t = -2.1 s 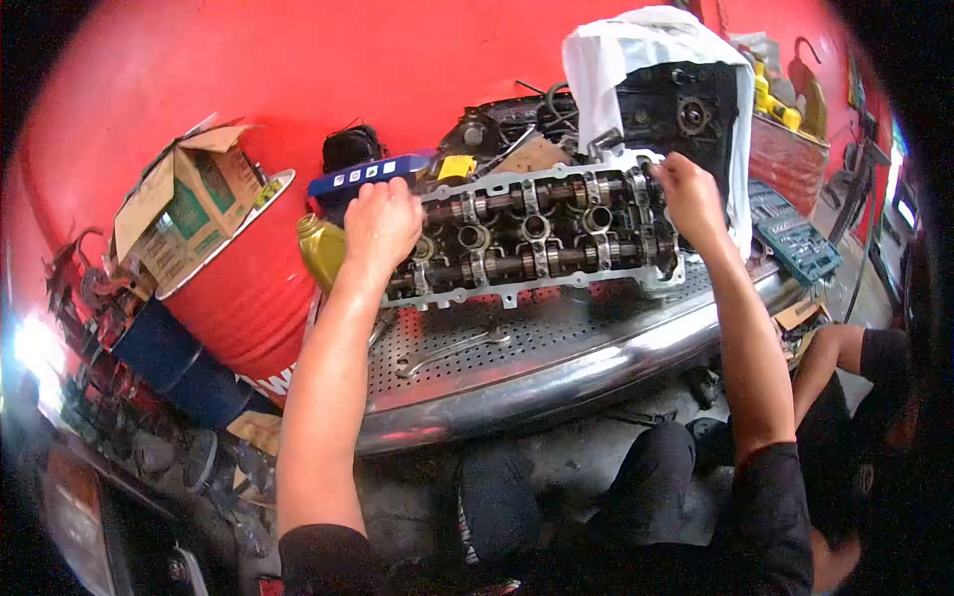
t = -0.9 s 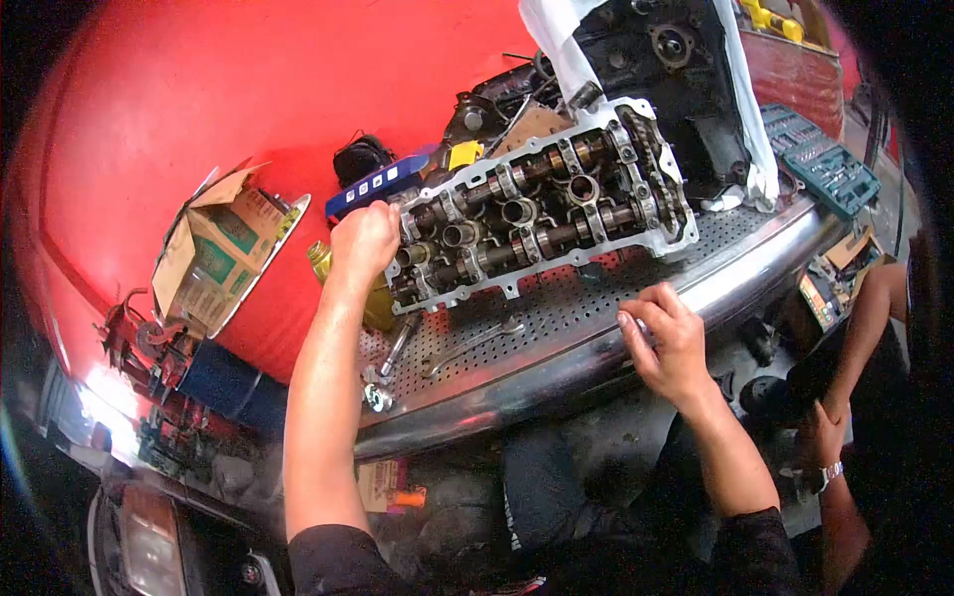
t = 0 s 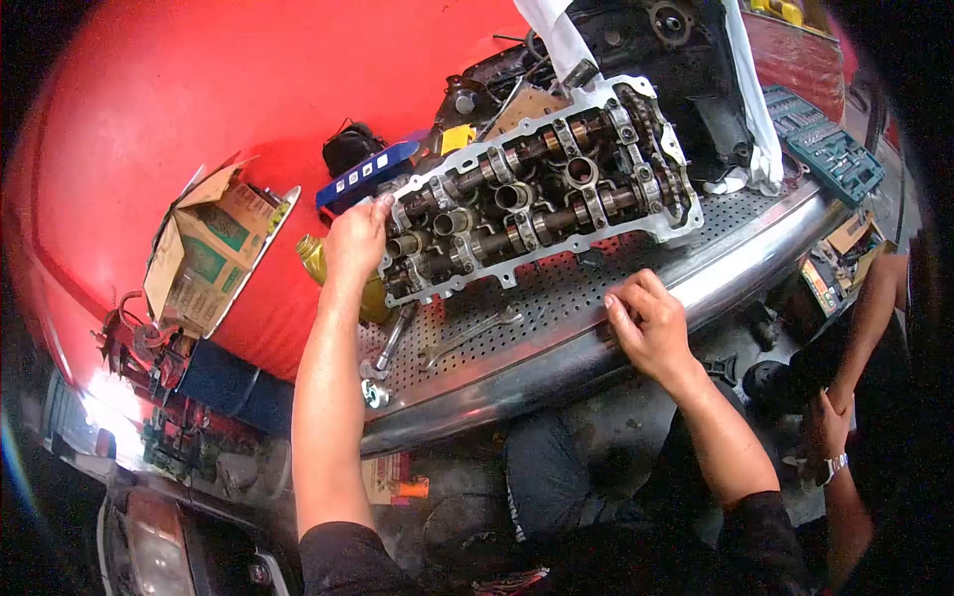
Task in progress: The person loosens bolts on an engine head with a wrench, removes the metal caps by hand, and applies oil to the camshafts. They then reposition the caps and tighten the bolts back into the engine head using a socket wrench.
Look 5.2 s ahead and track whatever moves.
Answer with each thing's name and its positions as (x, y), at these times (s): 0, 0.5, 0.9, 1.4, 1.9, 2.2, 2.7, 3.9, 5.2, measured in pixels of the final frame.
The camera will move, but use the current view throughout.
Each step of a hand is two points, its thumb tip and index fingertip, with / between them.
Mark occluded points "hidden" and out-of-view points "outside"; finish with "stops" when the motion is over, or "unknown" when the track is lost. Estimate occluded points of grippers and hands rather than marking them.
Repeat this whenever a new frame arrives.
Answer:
left hand: (388, 203)/(374, 224) (393, 223)/(378, 229) (389, 259)/(380, 265) (407, 262)/(397, 274) (411, 265)/(398, 272) (407, 264)/(397, 273) (398, 263)/(393, 275) (404, 261)/(393, 274) (416, 286)/(404, 297)
right hand: (607, 301)/(610, 295) (397, 202)/(409, 196) (387, 216)/(387, 213) (386, 220)/(378, 211) (386, 212)/(376, 213) (396, 218)/(378, 225) (407, 226)/(387, 235) stops

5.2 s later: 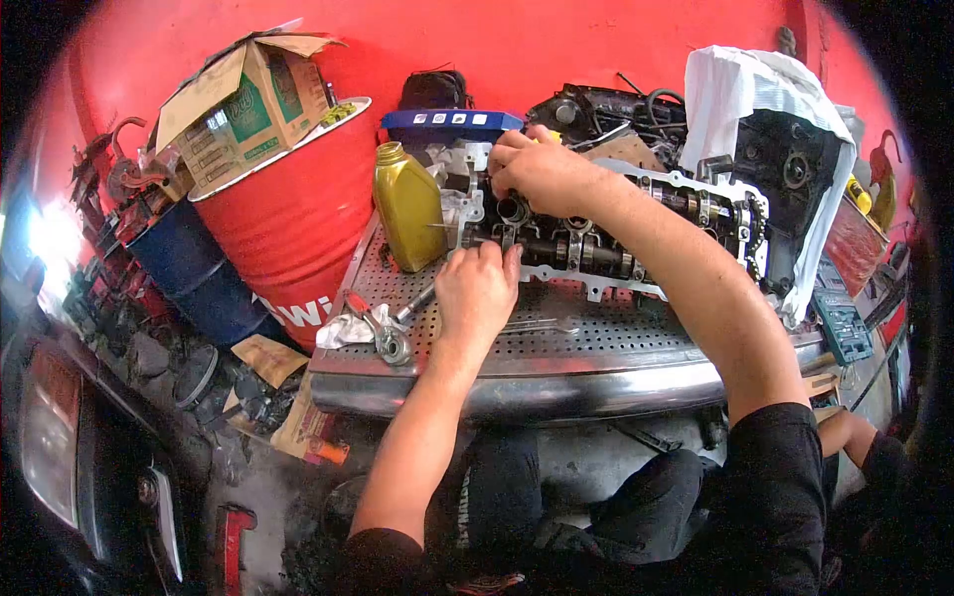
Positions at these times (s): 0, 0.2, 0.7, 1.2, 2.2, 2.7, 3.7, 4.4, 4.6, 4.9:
left hand: (510, 257)/(492, 261) (511, 256)/(492, 261) (514, 252)/(495, 256) (513, 252)/(495, 264) (522, 193)/(499, 187) (515, 179)/(491, 182) (492, 170)/(471, 175) (516, 186)/(491, 180) stops
right hand: (533, 195)/(509, 195) (528, 193)/(509, 190) (521, 239)/(510, 232) (511, 242)/(503, 234) (804, 458)/(811, 441) (800, 489)/(804, 478) (780, 493)/(788, 486) (667, 299)/(675, 277) (596, 216)/(592, 192) (542, 176)/(509, 156)

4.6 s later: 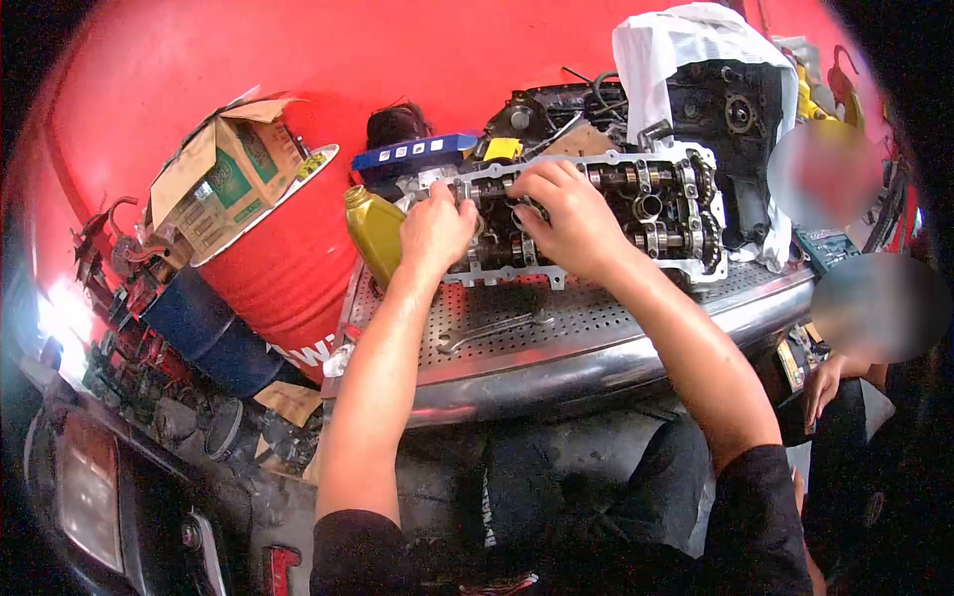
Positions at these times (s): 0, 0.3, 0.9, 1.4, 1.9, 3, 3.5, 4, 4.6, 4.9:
silver camshaft bearing cap: hidden hidden hidden (454, 179) (474, 319) (572, 460) (608, 461) (616, 423) (589, 409) (587, 418)
small steel bolt: hidden hidden hidden hidden hidden hidden (671, 529) (672, 506) (671, 458) (668, 417)
left hand: (464, 202)/(445, 205) (466, 202)/(446, 202) (466, 201)/(448, 203) (452, 192)/(443, 195) (455, 310)/(461, 303) (565, 459)/(553, 448) (608, 460)/(604, 445) (608, 426)/(604, 415) (572, 411)/(580, 410) (577, 431)/(575, 418)
right hand: (527, 212)/(517, 192) (485, 187)/(453, 177) (482, 184)/(455, 182) (462, 178)/(452, 175) (493, 301)/(480, 297) (694, 517)/(689, 515) (639, 551)/(633, 551) (649, 539)/(652, 533) (725, 454)/(725, 446) (676, 424)/(671, 414)

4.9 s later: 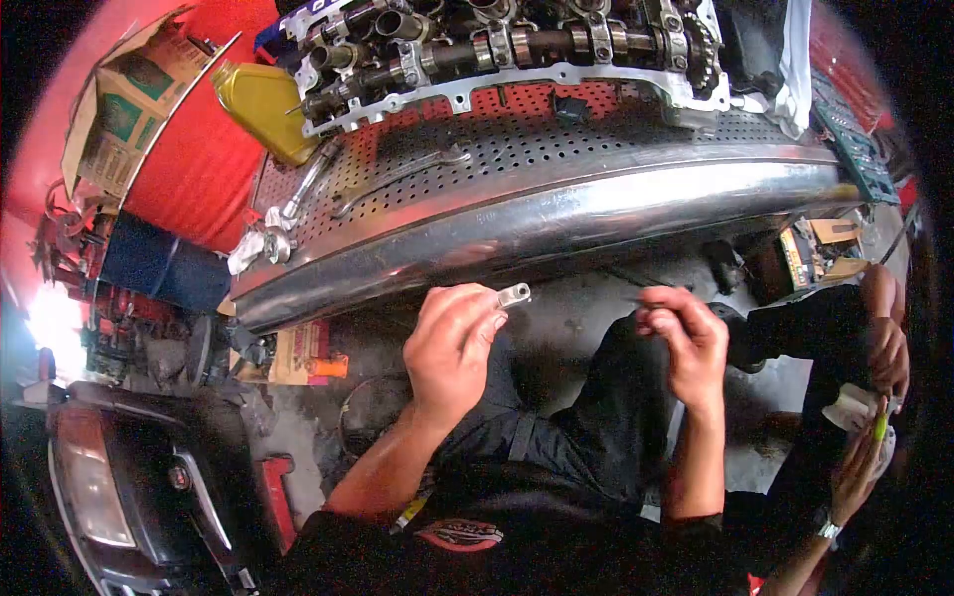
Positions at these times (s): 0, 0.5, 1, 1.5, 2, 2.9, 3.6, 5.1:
silver camshaft bearing cap: (511, 297) (501, 328) (490, 258) (488, 180) (484, 166) (466, 163) (442, 170) (425, 179)
small steel bolt: (639, 302) (514, 330) (511, 277) (508, 178) (506, 160) (490, 156) (464, 170) (445, 180)
left hand: (498, 315)/(492, 297) (497, 336)/(492, 326) (464, 247)/(478, 242) (440, 179)/(472, 175) (438, 166)/(471, 161) (416, 169)/(449, 164) (389, 167)/(426, 169) (378, 181)/(419, 172)
right hand: (652, 314)/(645, 298) (542, 334)/(526, 307) (509, 238)/(493, 240) (521, 147)/(506, 175) (522, 132)/(508, 168) (510, 159)/(491, 161) (478, 177)/(470, 180) (461, 192)/(456, 185)

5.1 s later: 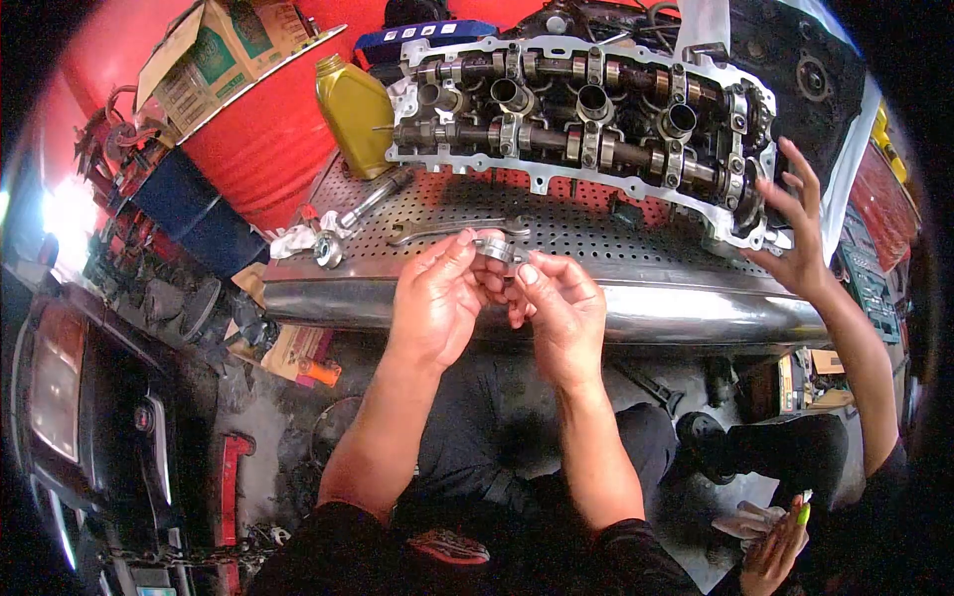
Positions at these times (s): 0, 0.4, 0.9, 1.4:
left hand: (458, 235)/(494, 239) (453, 232)/(484, 244) (453, 237)/(480, 228) (457, 240)/(475, 242)

